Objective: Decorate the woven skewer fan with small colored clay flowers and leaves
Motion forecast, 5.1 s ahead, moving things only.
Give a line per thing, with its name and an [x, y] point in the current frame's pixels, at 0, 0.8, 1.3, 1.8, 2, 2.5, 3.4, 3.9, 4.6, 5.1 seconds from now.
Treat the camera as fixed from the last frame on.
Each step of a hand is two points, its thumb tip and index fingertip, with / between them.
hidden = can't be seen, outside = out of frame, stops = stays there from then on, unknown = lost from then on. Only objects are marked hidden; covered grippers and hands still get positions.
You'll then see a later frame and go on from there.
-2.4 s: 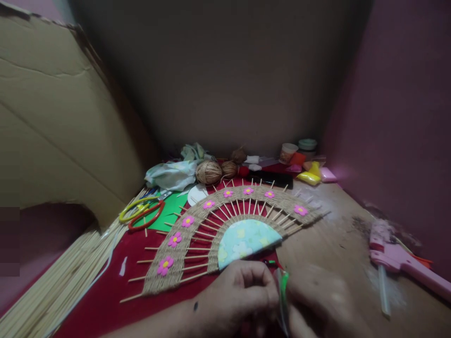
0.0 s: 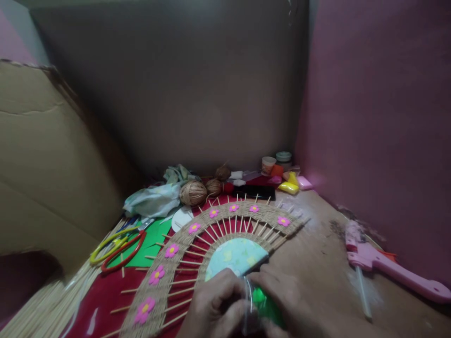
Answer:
plastic bag of green clay: [261, 302] [265, 313] [267, 316] [267, 320] [266, 318] [264, 302] [276, 285] [274, 289] [272, 296] [270, 309]
small piece of green clay: hidden hidden hidden hidden [257, 322] [241, 305] [235, 273] [234, 274] [251, 299] hidden
left hand: [249, 299]/[247, 312] [253, 318]/[262, 314] [247, 316]/[255, 321] [255, 325]/[259, 330] [256, 329]/[259, 332] [247, 311]/[240, 317] [236, 277]/[238, 268] [236, 272]/[246, 269] [254, 303]/[264, 304] [257, 316]/[266, 314]
right hand: [258, 319]/[246, 296] [251, 336]/[237, 296] [246, 323]/[245, 312] [249, 326]/[248, 318] [248, 328]/[247, 319] [260, 315]/[248, 309] [279, 292]/[268, 291] unknown

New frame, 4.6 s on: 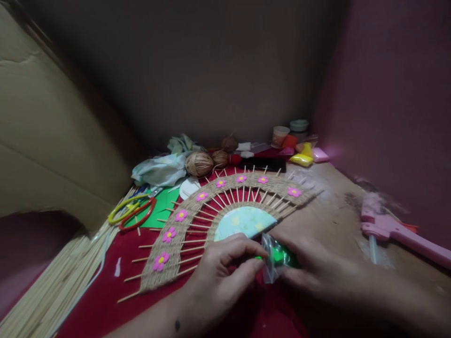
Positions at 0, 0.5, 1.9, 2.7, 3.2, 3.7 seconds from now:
plastic bag of green clay: [278, 256] [277, 267] [294, 241] [289, 206] [286, 189] [286, 189]
small piece of green clay: [259, 258] hidden [244, 246] [251, 251] [255, 253] [245, 251]
left hand: [261, 262]/[271, 263] [264, 272]/[273, 271] [246, 248]/[244, 247] [252, 250]/[252, 255] [259, 250]/[273, 250] [257, 259]/[256, 248]
right hand: [276, 268]/[270, 261] [270, 283]/[265, 271] [280, 219]/[267, 224] [283, 251]/[293, 267] [278, 237]/[282, 247] unknown

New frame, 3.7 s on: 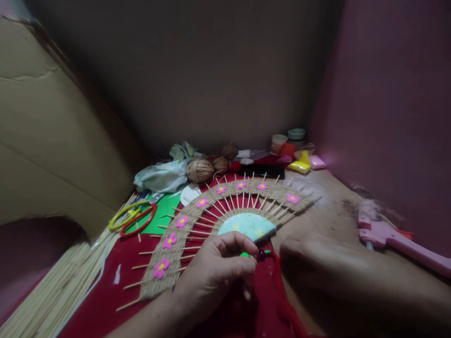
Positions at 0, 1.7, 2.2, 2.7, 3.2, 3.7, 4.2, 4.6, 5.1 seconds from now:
small piece of green clay: [245, 255] hidden hidden hidden [265, 272] [280, 266] [293, 261] [302, 257] [301, 257]

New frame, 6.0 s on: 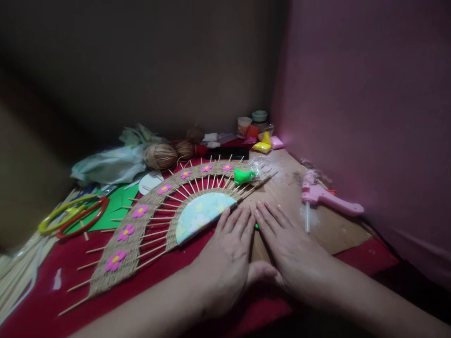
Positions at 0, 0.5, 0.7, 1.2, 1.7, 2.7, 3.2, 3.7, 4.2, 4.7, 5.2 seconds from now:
small piece of green clay: [256, 226] [259, 235] [260, 238] [260, 240] [258, 236] [253, 229] [257, 227] [260, 224] [260, 223] [258, 234] [260, 227]
left hand: [281, 281]/[259, 221] [275, 286]/[261, 229] [242, 284]/[237, 258] [235, 270]/[229, 270] [281, 285]/[270, 232] [251, 242]/[242, 202] [255, 250]/[247, 206] [252, 248]/[247, 208] [253, 251]/[251, 213] [248, 244]/[246, 208] [245, 242]/[245, 207]
right hand: [258, 269]/[256, 220] [258, 281]/[259, 226] [261, 302]/[261, 234] [259, 292]/[259, 228] [263, 289]/[262, 234] [247, 293]/[254, 226] [248, 294]/[251, 230] [248, 275]/[249, 223] [254, 265]/[248, 219] [251, 292]/[253, 232] [250, 293]/[251, 228]

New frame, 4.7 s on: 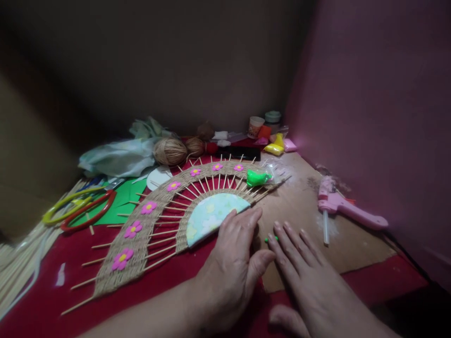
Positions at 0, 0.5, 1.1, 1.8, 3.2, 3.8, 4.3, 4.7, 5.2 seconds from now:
small piece of green clay: [271, 239] [275, 233] [268, 243] hidden hidden hidden [270, 211] [273, 211] [276, 212]
right hand: [264, 301]/[266, 237] [264, 303]/[264, 233] [265, 318]/[266, 244] [257, 273]/[261, 218] [262, 299]/[263, 231] [265, 250]/[267, 200] [263, 257]/[275, 202] [259, 261]/[266, 212] [260, 264]/[261, 216]

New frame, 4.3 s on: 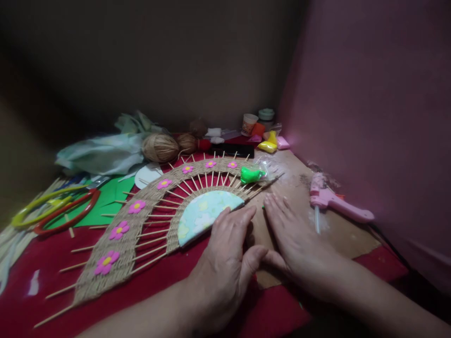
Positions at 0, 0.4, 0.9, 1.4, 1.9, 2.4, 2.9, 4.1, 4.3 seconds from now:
small piece of green clay: [265, 208] [267, 209] [270, 209] [275, 215] [261, 218] [269, 218] [271, 220] [279, 230] [271, 219]
left hand: [258, 245]/[259, 210] [258, 247]/[261, 212] [259, 248]/[263, 213] [259, 247]/[263, 212] [259, 249]/[264, 214] [261, 249]/[264, 214] [260, 249]/[265, 217] [292, 292]/[285, 233] [278, 256]/[271, 217]
right hand: [257, 254]/[269, 199] [254, 259]/[260, 210] [254, 262]/[255, 213] [260, 273]/[257, 217] [253, 262]/[260, 212] [252, 262]/[254, 209] [273, 252]/[279, 197] [274, 299]/[274, 236] [275, 278]/[280, 216]

